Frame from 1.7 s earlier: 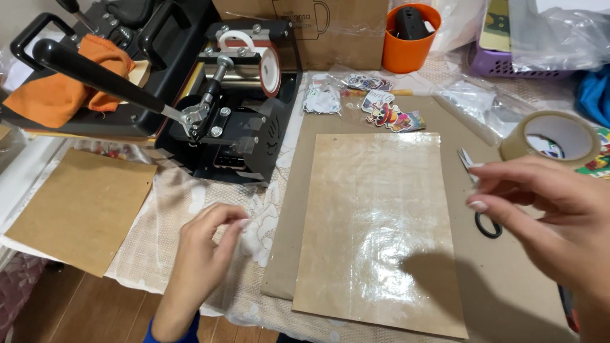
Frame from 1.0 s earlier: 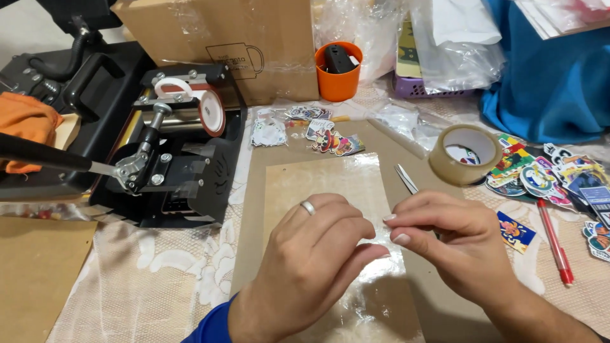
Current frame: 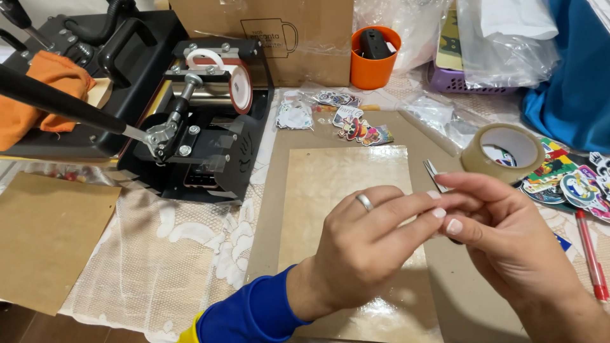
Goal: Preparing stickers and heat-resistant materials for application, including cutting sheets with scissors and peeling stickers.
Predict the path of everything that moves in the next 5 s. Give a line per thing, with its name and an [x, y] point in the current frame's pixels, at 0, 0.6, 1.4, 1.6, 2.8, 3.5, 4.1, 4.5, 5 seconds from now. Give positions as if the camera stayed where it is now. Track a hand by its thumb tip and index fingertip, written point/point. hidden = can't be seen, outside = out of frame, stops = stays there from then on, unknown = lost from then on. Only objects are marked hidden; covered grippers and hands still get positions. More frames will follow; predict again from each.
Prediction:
glossy brown heat-resistant sheet: [353, 243] [353, 243] [353, 243] [353, 243] [353, 243] [353, 243] [357, 255] [369, 239] [409, 256]
left hand: [433, 224]/[439, 212] [419, 211]/[429, 206] [445, 255]/[450, 243] [329, 211]/[342, 203] [469, 278]/[467, 250] [264, 230]/[266, 215] [296, 243]/[303, 234] [296, 257]/[306, 237] [322, 262]/[333, 237]
right hand: [448, 224]/[442, 183] [443, 223]/[431, 199] [466, 260]/[451, 258] [452, 224]/[458, 224] [489, 289]/[477, 266] [489, 303]/[465, 266] [426, 271]/[415, 261] [429, 210]/[474, 145] [379, 173]/[383, 155]

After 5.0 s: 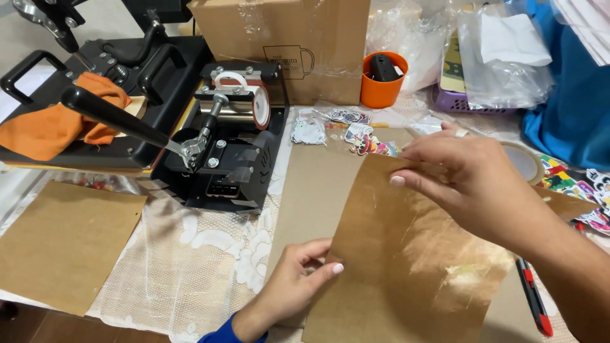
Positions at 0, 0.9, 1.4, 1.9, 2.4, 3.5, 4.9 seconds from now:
glossy brown heat-resistant sheet: [424, 257] [413, 275] [419, 263] [378, 249] [367, 248] [335, 227] [380, 254]
black-handled scissors: [468, 216] [468, 216] [468, 216] [468, 216] [468, 216] [468, 216] [476, 199]
left hand: [343, 264]/[352, 242] [397, 201]/[396, 186] [358, 174]/[365, 186] [316, 159]/[307, 169] [280, 160]/[284, 154] [213, 257]/[219, 233] [297, 263]/[274, 229]
right hand: [397, 183]/[400, 167] [409, 195]/[402, 190] [438, 205]/[437, 180] [502, 181]/[489, 163] [492, 209]/[481, 190] [455, 169]/[442, 174] [476, 227]/[472, 208]

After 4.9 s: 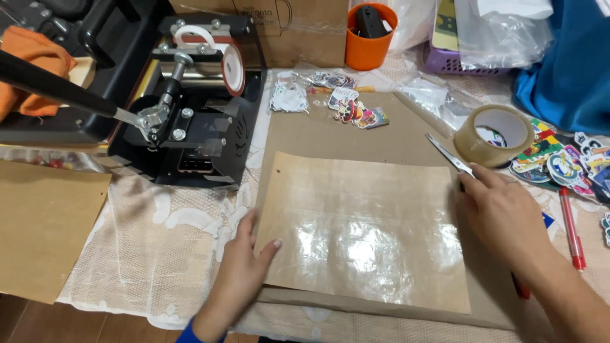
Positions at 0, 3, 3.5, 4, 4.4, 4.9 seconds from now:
bunch of die-cut stickers with white backs: [351, 108] [351, 104] [341, 87] [343, 162] [341, 184] [336, 182]
left hand: [278, 242]/[252, 207] [345, 124]/[347, 92] [340, 108]/[341, 105] [331, 169]/[336, 168] [330, 182]/[337, 185] [325, 178]/[330, 173]

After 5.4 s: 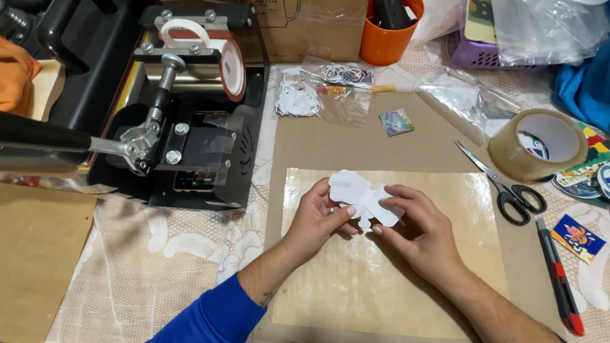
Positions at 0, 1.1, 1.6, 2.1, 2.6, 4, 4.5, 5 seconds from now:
black-handled scissors: [501, 186] [501, 186] [501, 186] [501, 186] [501, 186] [501, 186] [500, 188] [573, 230]
bunch of die-cut stickers with white backs: [364, 200] [357, 213] [359, 213] [366, 213] [375, 211] [398, 217] stops
strip of clear tape: hidden hidden hidden hidden [222, 111] [425, 182] [427, 181] [452, 182]
left hand: [355, 208]/[352, 188] [83, 215]/[81, 201] [79, 203]/[72, 199] [207, 118]/[201, 125] [214, 106]/[213, 121] [427, 192]/[416, 194] [429, 189]/[420, 190] [440, 194]/[434, 192]
right hand: [377, 229]/[382, 205] [383, 219]/[385, 205] [383, 220]/[383, 207] [383, 222]/[383, 206] [385, 223]/[383, 206] [520, 206]/[510, 166] [509, 211]/[506, 194] [495, 255]/[514, 229]

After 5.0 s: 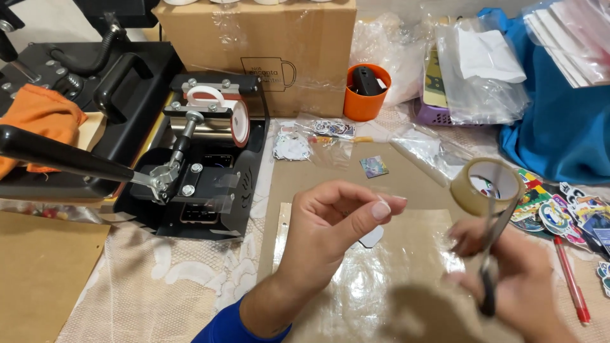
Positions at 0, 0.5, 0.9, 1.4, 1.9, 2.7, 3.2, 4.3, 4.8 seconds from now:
black-handled scissors: [492, 243] [430, 272] [428, 273] [428, 266] [419, 241] [439, 226] [452, 225] stops
bunch of die-cut stickers with white backs: [370, 235] [370, 235] [370, 235] [370, 235] [370, 235] [370, 235] [358, 227] [350, 228] [350, 229]
strip of clear tape: [393, 201] [413, 220] [414, 217] [403, 210] [362, 116] [378, 136] [330, 199] [349, 212] hidden
left hand: [385, 208]/[382, 208] [399, 220]/[396, 224] [401, 221]/[399, 224] [398, 220]/[396, 221] [374, 189]/[355, 131] [382, 212]/[374, 146] [348, 253]/[336, 204] [364, 283]/[348, 222] [364, 284]/[348, 223]
right hand: [449, 271]/[462, 249] [390, 309]/[410, 291] [389, 306]/[408, 291] [387, 288]/[415, 281] [414, 243]/[426, 240] [448, 250]/[443, 225] [376, 242]/[371, 234] [368, 230]/[373, 234] [383, 227]/[384, 213]

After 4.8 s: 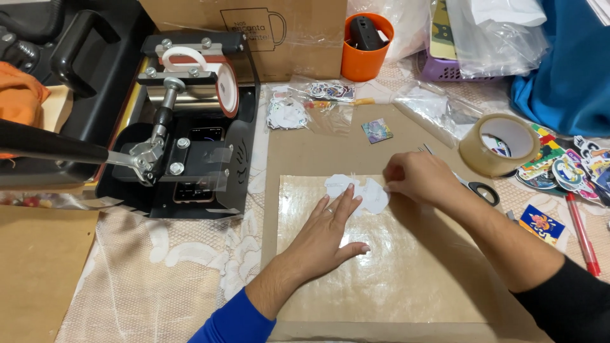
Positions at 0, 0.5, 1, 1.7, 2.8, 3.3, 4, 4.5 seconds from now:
black-handled scissors: [467, 187] [467, 187] [467, 187] [467, 187] [467, 187] [467, 187] [456, 179] [454, 252]
small printed portrait sticker: hidden hidden [381, 202] [377, 187] [306, 187] [302, 189] [311, 185] [311, 185]
strip of clear tape: hidden hidden hidden hidden [274, 141] [279, 143] [326, 190] [401, 191]
left hand: [371, 249]/[351, 188] [369, 253]/[348, 184] [361, 243]/[338, 178] [356, 222]/[321, 169] [281, 196]/[274, 149] [285, 201]/[278, 152] [325, 194]/[325, 187] [390, 204]/[392, 196]
right hand: [387, 189]/[388, 176] [389, 247]/[389, 212] [379, 219]/[372, 191] [389, 181]/[384, 182] [318, 181]/[317, 168] [313, 183]/[317, 164] [471, 201]/[467, 174] [417, 283]/[425, 255]

